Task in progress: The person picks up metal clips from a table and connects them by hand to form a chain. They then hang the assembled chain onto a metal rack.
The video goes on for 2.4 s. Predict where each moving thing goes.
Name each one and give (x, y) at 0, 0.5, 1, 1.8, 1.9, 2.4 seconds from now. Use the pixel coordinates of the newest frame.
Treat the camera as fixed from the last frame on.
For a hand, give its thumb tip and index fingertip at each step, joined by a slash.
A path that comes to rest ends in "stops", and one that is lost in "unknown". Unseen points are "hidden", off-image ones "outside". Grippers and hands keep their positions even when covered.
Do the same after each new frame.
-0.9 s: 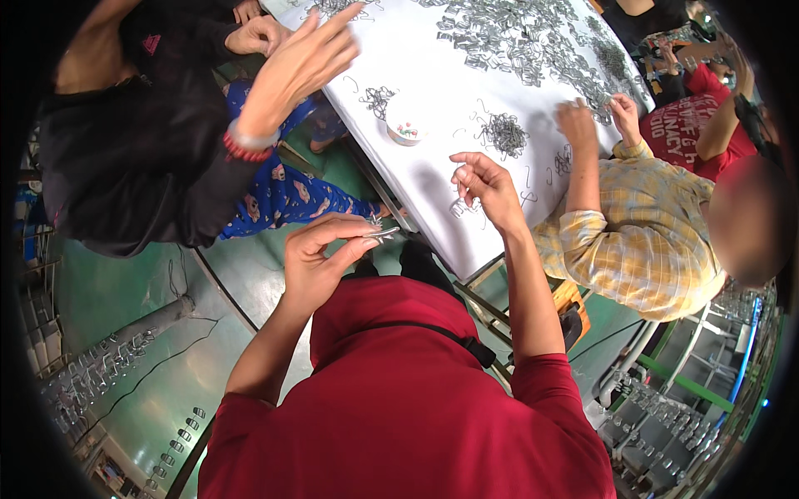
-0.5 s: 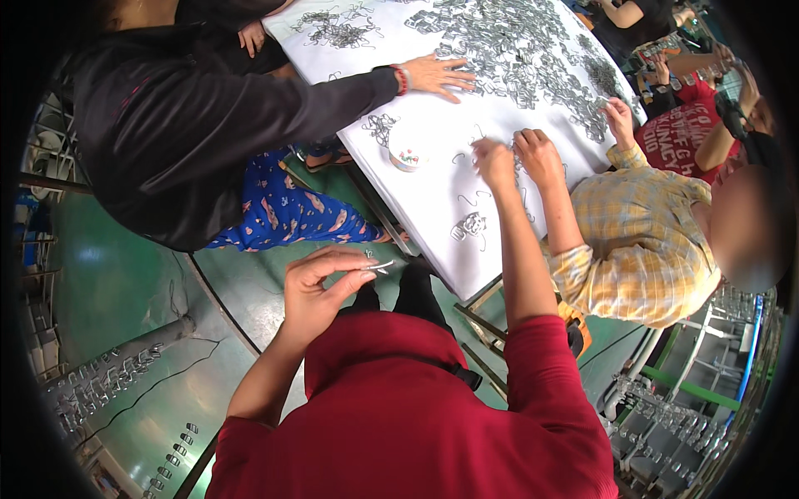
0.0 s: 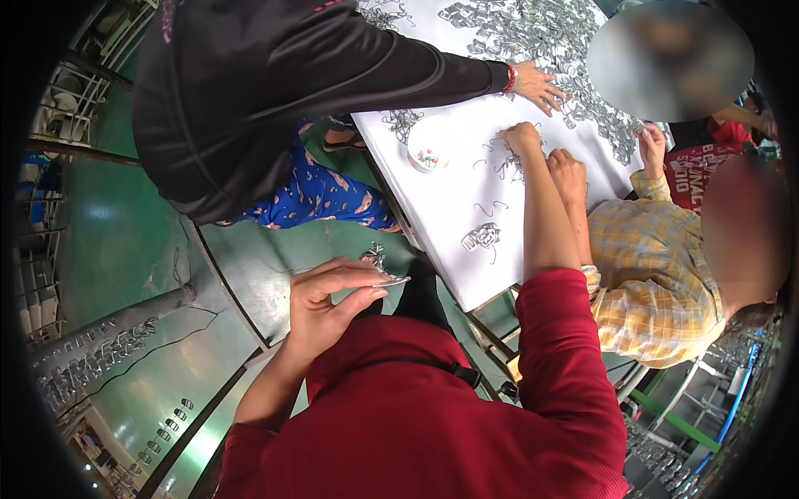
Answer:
chain of metal clips: (386, 277) (398, 272) (454, 318) (546, 467) (550, 476) outside
small wire hook: hidden hidden (473, 333) (561, 472) (566, 479) outside
left hand: (381, 292)/(381, 278) (382, 280)/(389, 269) (433, 315)/(449, 308) (545, 452)/(552, 450) (551, 462)/(557, 460) outside/(580, 497)
right hand: (499, 135)/(510, 135) (500, 167)/(508, 159) (485, 328)/(501, 312) (563, 471)/(578, 466) (568, 477)/(580, 476) outside

